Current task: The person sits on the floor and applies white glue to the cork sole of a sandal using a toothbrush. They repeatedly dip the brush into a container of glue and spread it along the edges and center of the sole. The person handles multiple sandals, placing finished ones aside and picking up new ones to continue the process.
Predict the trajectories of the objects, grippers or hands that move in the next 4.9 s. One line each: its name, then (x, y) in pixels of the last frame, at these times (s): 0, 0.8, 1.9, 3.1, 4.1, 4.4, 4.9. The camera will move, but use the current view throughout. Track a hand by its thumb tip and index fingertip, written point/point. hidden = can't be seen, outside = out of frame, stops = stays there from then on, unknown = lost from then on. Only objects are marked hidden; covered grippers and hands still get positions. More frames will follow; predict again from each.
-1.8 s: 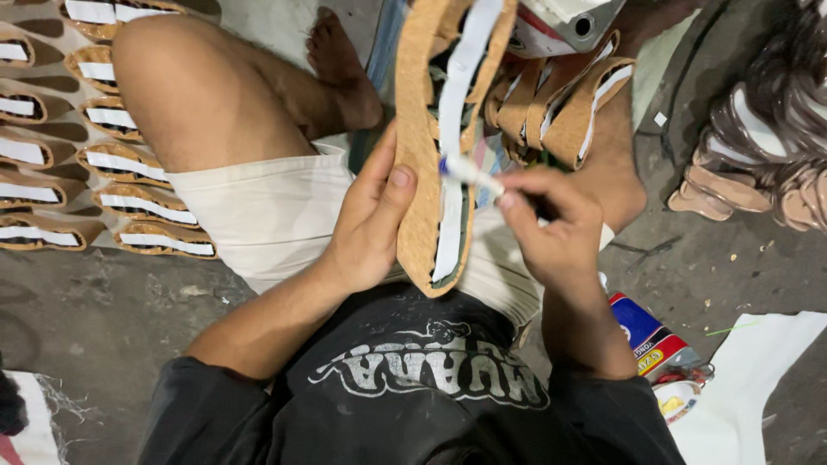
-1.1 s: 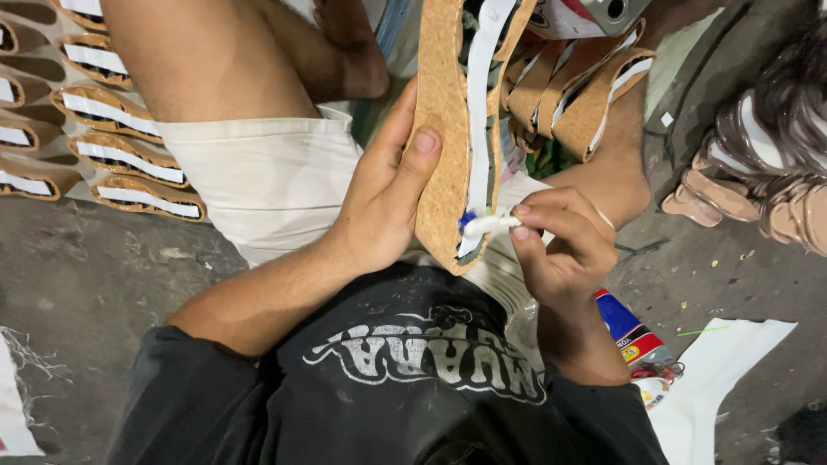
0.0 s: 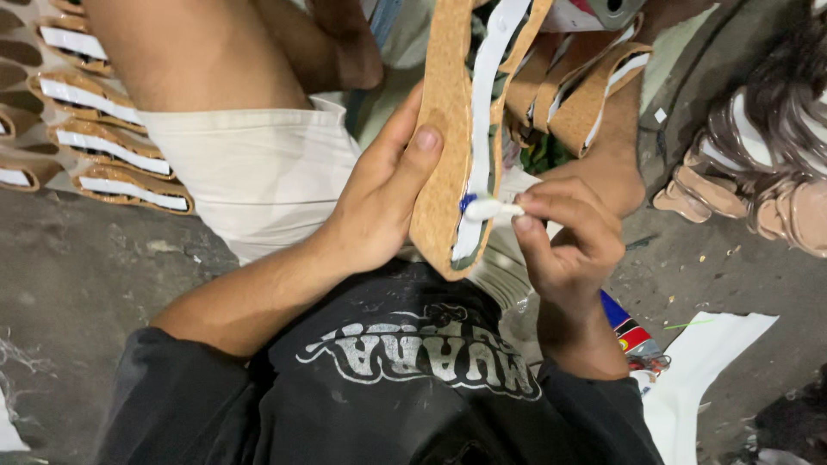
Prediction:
white and blue toothbrush: (499, 209) (488, 236) hidden (515, 175) (516, 191) (511, 204) (654, 39)
cork wedge sole with white strip: (476, 123) (475, 128) (427, 74) (449, 184) (465, 207) (458, 201) (424, 151)
left hand: (432, 136)/(447, 75) (430, 132)/(463, 95) (370, 137)/(385, 49) (410, 204)/(440, 115) (414, 178)/(473, 112) (407, 171)/(467, 107) (383, 84)/(443, 99)

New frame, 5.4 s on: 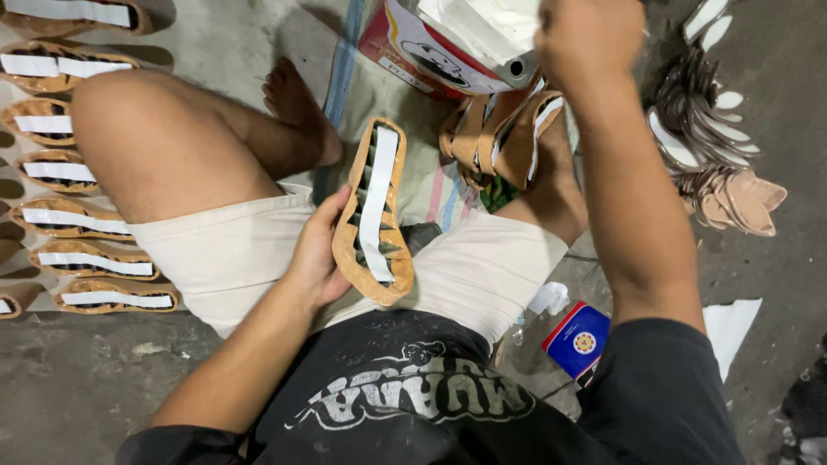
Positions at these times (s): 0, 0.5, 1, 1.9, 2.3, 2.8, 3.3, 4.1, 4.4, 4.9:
white and blue toothbrush: (486, 131) (467, 165) (450, 183) (420, 258) (419, 262) (513, 130) (470, 163) (410, 208) (406, 241) (424, 269)
cork wedge sole with white strip: (375, 211) (392, 196) (409, 211) (392, 195) (391, 191) (373, 184) (360, 159) (395, 152) stops
left hand: (343, 187)/(382, 194) (348, 188)/(359, 141) (364, 207)/(366, 146) (350, 208)/(336, 141) (347, 205)/(335, 144) (322, 178)/(351, 162) (301, 171)/(353, 153) (336, 183)/(359, 136) (331, 188)/(353, 139) (335, 183)/(362, 140)

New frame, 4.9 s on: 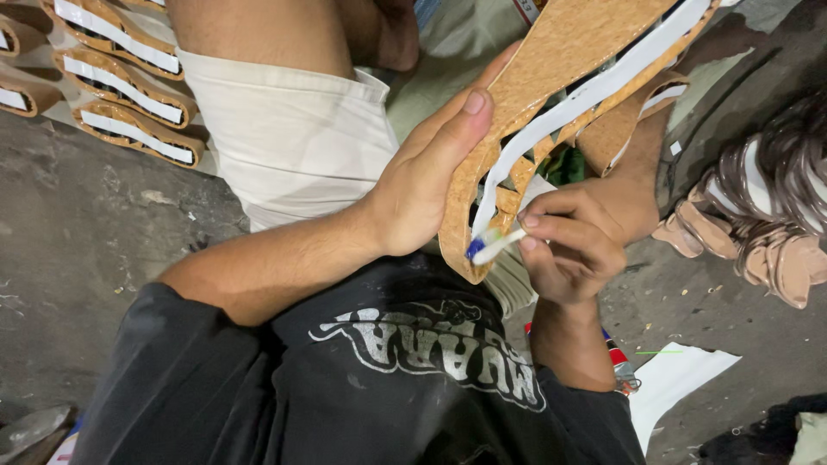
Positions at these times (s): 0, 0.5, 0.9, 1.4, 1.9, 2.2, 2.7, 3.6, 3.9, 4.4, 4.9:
white and blue toothbrush: (504, 242) (504, 241) (510, 240) (500, 246) (641, 288) (622, 266) (596, 231) (701, 237) (658, 225) (635, 201) (607, 206)
cork wedge sole with white strip: (556, 103) (548, 114) (532, 114) (506, 115) (475, 60) (493, 46) (529, 84) outside outside outside outside
left hand: (477, 104)/(521, 62) (483, 86)/(532, 51) (463, 66)/(530, 60) (431, 65)/(499, 37) (406, 29)/(509, 56) (420, 36)/(514, 51) (461, 44)/(565, 78) outside outside outside unknown
right hand: (522, 227)/(532, 217) (534, 221)/(544, 209) (541, 229)/(553, 217) (536, 241)/(544, 233) (584, 276)/(594, 245) (542, 223)/(564, 194) (586, 242)/(615, 228) (663, 243)/(648, 223) (627, 228)/(619, 214) (610, 205)/(600, 201) (588, 205)/(582, 203)

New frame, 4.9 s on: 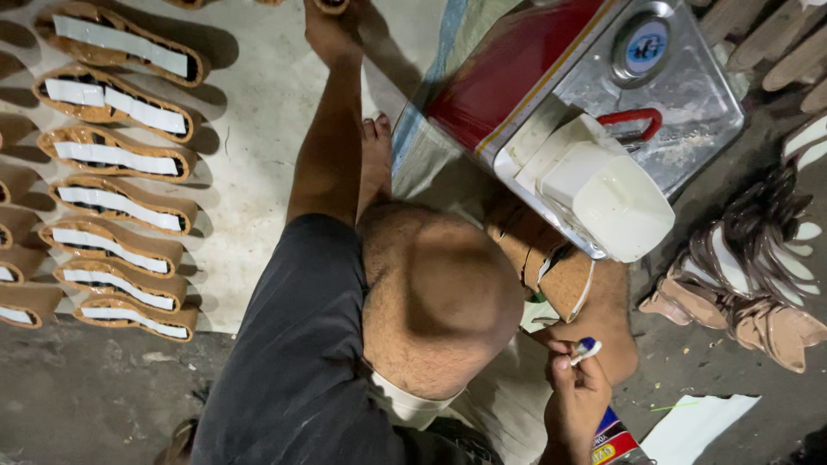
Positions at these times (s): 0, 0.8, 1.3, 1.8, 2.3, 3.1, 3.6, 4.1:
white and blue toothbrush: (581, 353) (682, 327) (667, 321) (678, 280) (651, 237) (665, 259) (689, 283) hidden
bunch of cork wedge soles: (549, 265) (549, 265) (549, 265) (549, 265) (614, 243) (627, 237) (648, 263) (702, 440)
right hand: (562, 356)/(559, 345) (638, 308)/(646, 318) (627, 303)/(632, 320) (636, 276)/(642, 282) (596, 252)/(627, 256) (618, 247)/(638, 257) (641, 269)/(664, 276) (699, 424)/(694, 424)

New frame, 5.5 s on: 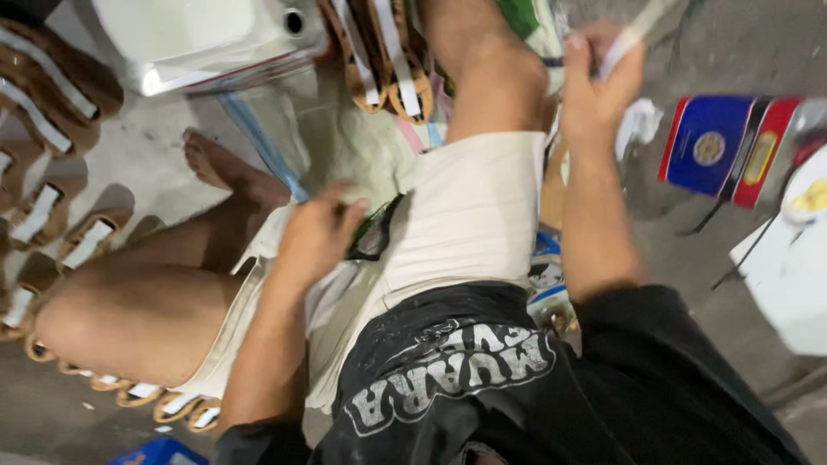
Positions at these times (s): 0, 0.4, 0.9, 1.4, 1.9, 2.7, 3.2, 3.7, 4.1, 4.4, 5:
white and blue toothbrush: (627, 39) (566, 69) (476, 112) (395, 41) (396, 4) (432, 37) (386, 36) (390, 94) (393, 128) (356, 183) (331, 211)
cork wedge sole with white strip: hidden hidden (388, 198) (194, 121) (249, 130) (285, 183) (272, 247) (304, 247) (289, 248) (334, 271) (323, 286)
large red and silver metal can: (213, 45) (213, 45) (213, 45) (280, 59) (297, 59) (292, 64) (232, 133) stops
white plastic glue tub: (181, 26) (181, 26) (181, 26) hidden hidden (337, 97) (291, 115) stops
left hand: (359, 212)/(346, 191) (384, 236)/(373, 196) (379, 261)/(317, 162) (121, 81)/(168, 73) (195, 88)/(229, 85) (266, 170)/(293, 162) (211, 248)/(281, 216) (245, 245)/(300, 216) (225, 239)/(285, 211) (262, 250)/(324, 215) (254, 266)/(307, 213)

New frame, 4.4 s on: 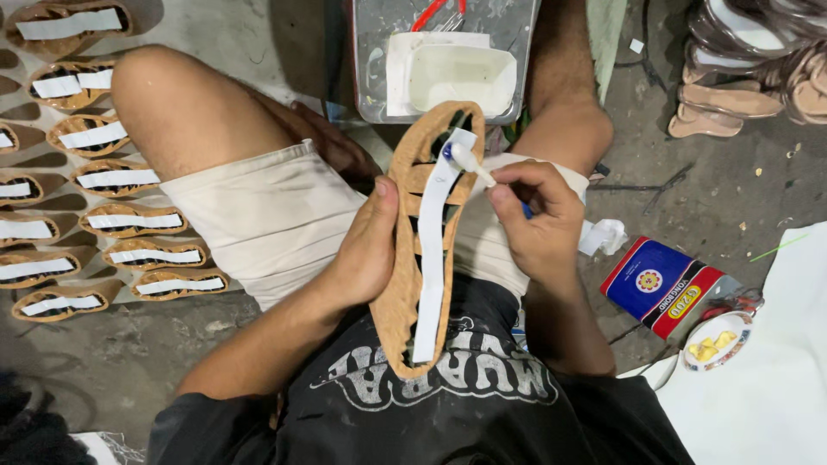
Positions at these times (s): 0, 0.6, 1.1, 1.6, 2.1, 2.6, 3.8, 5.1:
white and blue toothbrush: (482, 173) (462, 186) (451, 217) (488, 143) (449, 196) (526, 57) (444, 186) (448, 249)
cork wedge sole with white strip: (426, 239) (422, 248) (424, 246) (427, 249) (404, 218) (373, 178) (420, 202) (393, 177)
left hand: (382, 183)/(436, 183) (383, 196)/(431, 173) (381, 197)/(429, 171) (384, 198)/(431, 178) (348, 177)/(402, 164) (339, 172)/(390, 173) (383, 206)/(399, 156) (358, 197)/(358, 141)
right hand: (497, 192)/(502, 180) (483, 186)/(492, 178) (476, 203)/(481, 194) (504, 164)/(515, 157) (476, 196)/(475, 188) (488, 76)/(482, 67) (470, 183)/(471, 173) (457, 243)/(463, 229)

